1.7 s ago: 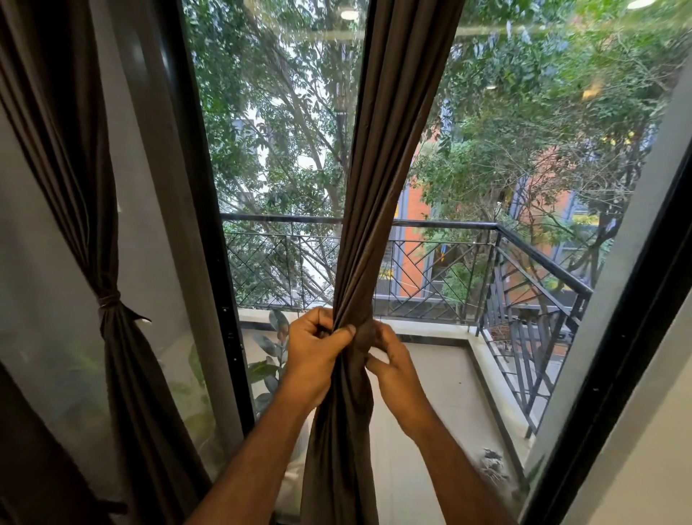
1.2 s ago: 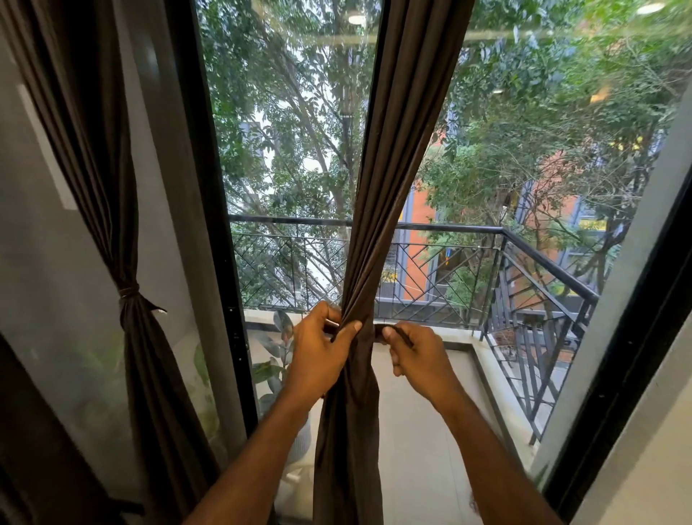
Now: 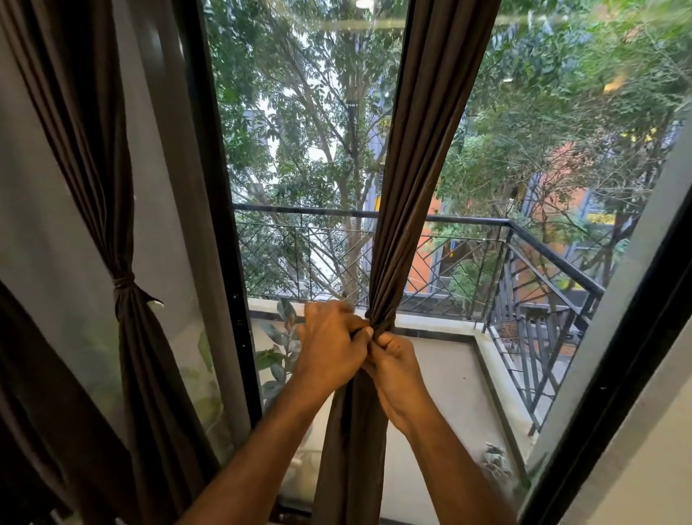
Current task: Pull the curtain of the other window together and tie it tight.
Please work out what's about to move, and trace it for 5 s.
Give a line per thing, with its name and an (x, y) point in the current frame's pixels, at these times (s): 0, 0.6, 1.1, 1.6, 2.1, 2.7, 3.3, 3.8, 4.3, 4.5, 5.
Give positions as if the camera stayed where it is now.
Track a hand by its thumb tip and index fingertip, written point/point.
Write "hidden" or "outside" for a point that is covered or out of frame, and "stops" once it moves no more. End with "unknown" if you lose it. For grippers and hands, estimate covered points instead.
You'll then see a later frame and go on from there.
dark brown curtain: (390, 260) (392, 281) (397, 290) (395, 292) (395, 295) (396, 293) (405, 293) (402, 294) (407, 285) (411, 282) (410, 280)
brown fabric curtain tie: (375, 329) (390, 333) (396, 342) (390, 332) (387, 337) (392, 334) (406, 340) (406, 340) (401, 324) stops
left hand: (369, 325)/(371, 329) (383, 328)/(374, 337) (398, 351)/(396, 357) (388, 350)/(380, 359) (392, 348)/(380, 353) (396, 335)/(380, 338) (401, 331)/(389, 344) (397, 336)/(393, 349) (389, 300)/(388, 324) (388, 271)/(381, 299) (386, 274)/(391, 296)
right hand: (363, 339)/(348, 334) (375, 359)/(366, 357) (383, 374)/(374, 372) (395, 346)/(405, 331) (403, 344)/(391, 336) (402, 336)/(388, 332) (419, 330)/(423, 301) (398, 343)/(393, 362) (414, 333)/(415, 366) (424, 338)/(427, 367) (413, 347)/(412, 370)

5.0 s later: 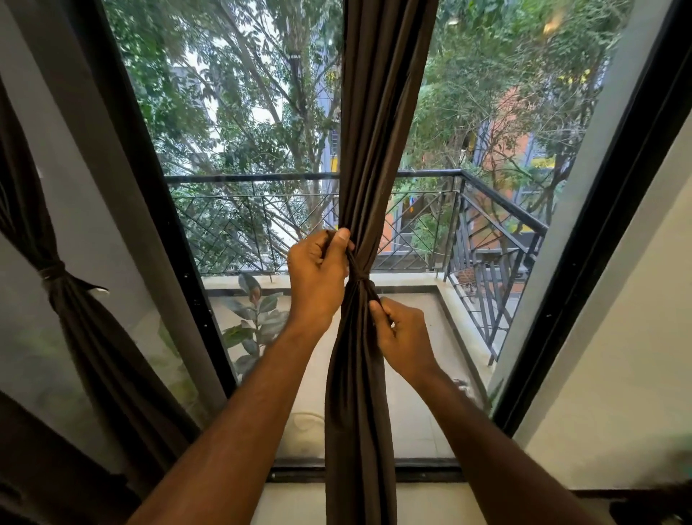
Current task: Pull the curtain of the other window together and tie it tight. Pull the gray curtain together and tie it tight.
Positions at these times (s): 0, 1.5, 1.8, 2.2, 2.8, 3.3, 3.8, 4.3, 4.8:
left hand: (338, 228)/(346, 251) outside outside outside outside outside outside outside outside
right hand: (373, 299)/(374, 322) outside outside outside outside outside outside unknown

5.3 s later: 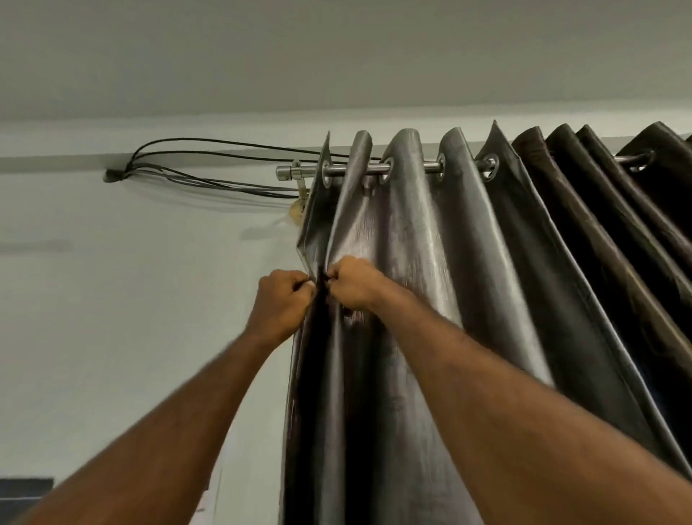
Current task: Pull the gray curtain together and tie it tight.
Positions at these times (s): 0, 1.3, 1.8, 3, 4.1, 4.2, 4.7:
gray curtain: (389, 352) (430, 353) (376, 347) (349, 393) outside outside outside
left hand: (307, 280)/(301, 305) (367, 297)/(362, 293) (345, 282)/(350, 285) (336, 357)/(346, 370) outside unknown
right hand: (332, 284)/(331, 297) (450, 245)/(482, 240) (360, 242)/(362, 253) (385, 368)/(378, 374) unknown

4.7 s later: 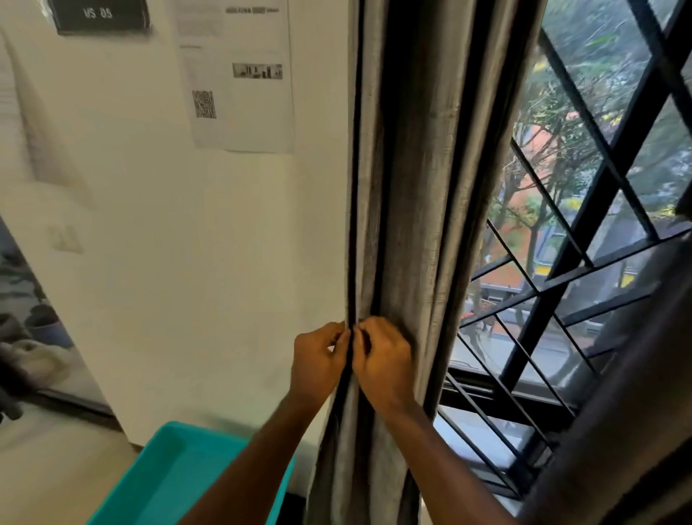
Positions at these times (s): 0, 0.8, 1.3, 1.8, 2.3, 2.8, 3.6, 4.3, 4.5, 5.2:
gray curtain: (405, 260) (421, 277) (409, 272) (389, 273) (385, 275) (393, 270) (405, 265) (417, 267) (407, 271) (412, 270)
left hand: (346, 327)/(347, 339) (372, 321)/(370, 338) (347, 309)/(338, 331) (334, 314)/(336, 329) (325, 315)/(329, 325) (328, 311)/(319, 330) (342, 312)/(335, 331) (351, 318)/(354, 334) (349, 322)/(350, 338) (346, 314)/(339, 329)
right hand: (362, 330)/(359, 337) (372, 350)/(367, 355) (402, 336)/(398, 342) (342, 327)/(341, 328) (330, 334)/(329, 337) (364, 345)/(354, 333) (416, 338)/(413, 334) (353, 340)/(352, 328) (354, 345)/(350, 332) (461, 323)/(489, 307)

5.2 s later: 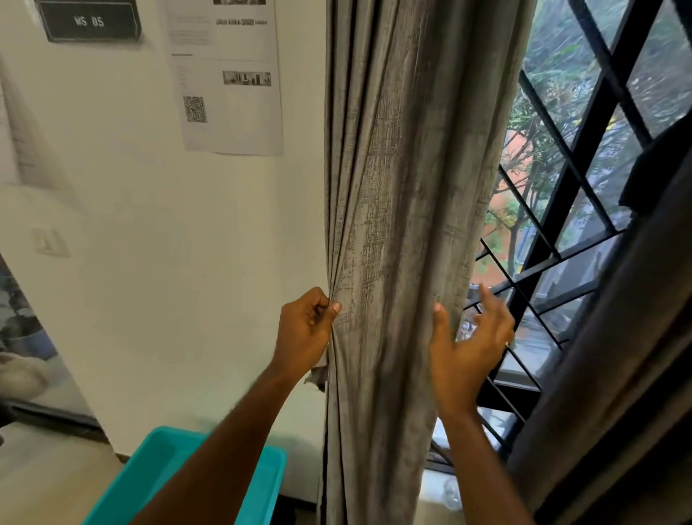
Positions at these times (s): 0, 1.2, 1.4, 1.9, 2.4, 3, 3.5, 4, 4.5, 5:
gray curtain: (395, 260) (365, 258) (368, 260) (367, 269) (366, 268) (361, 261) (362, 264) (352, 268) (345, 266) (358, 269)
left hand: (335, 303)/(329, 316) (338, 314)/(354, 319) (331, 320)/(354, 314) (337, 363)/(337, 346) (350, 364)/(341, 354) (340, 348)/(348, 353) (349, 333)/(346, 330) (319, 337)/(322, 341) (319, 339)/(317, 346) (330, 339)/(334, 352)
right hand: (439, 306)/(464, 291) (345, 327)/(340, 318) (337, 333)/(345, 317) (350, 343)/(355, 355) (351, 351)/(353, 361) (332, 347)/(338, 356) (341, 347)/(338, 355) (363, 345)/(372, 320) (350, 354)/(349, 360) (336, 357)/(332, 365)

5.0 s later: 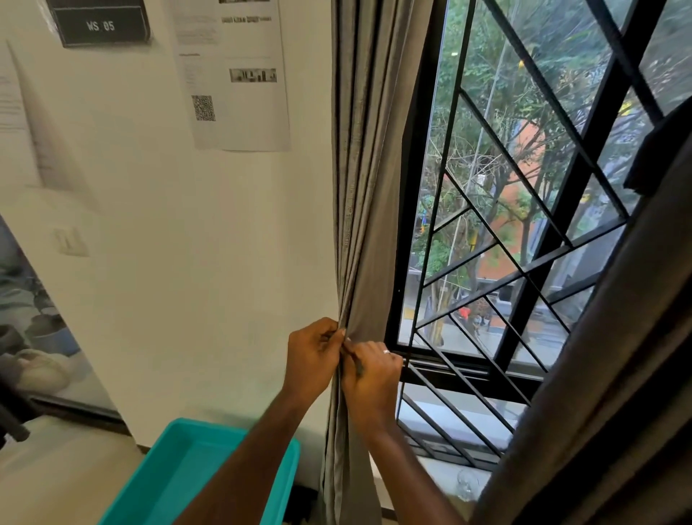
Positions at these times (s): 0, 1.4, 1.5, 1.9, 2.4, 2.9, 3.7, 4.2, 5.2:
gray curtain: (365, 260) (364, 261) (365, 260) (364, 261) (362, 260) (351, 263) (350, 261) (343, 264) (342, 263)
left hand: (339, 329)/(343, 341) (333, 332)/(338, 343) (334, 331)/(337, 344) (342, 331)/(337, 343) (333, 332)/(323, 345) (337, 332)/(335, 345) (329, 337)/(318, 350) (330, 328)/(322, 338) (330, 336)/(328, 347)
right hand: (345, 347)/(341, 354) (341, 358)/(336, 361) (342, 356)/(336, 353) (334, 358)/(327, 359) (391, 336)/(396, 322) (338, 359)/(335, 361) (374, 340)/(384, 317) (375, 339)/(391, 323) (336, 358)/(327, 360)

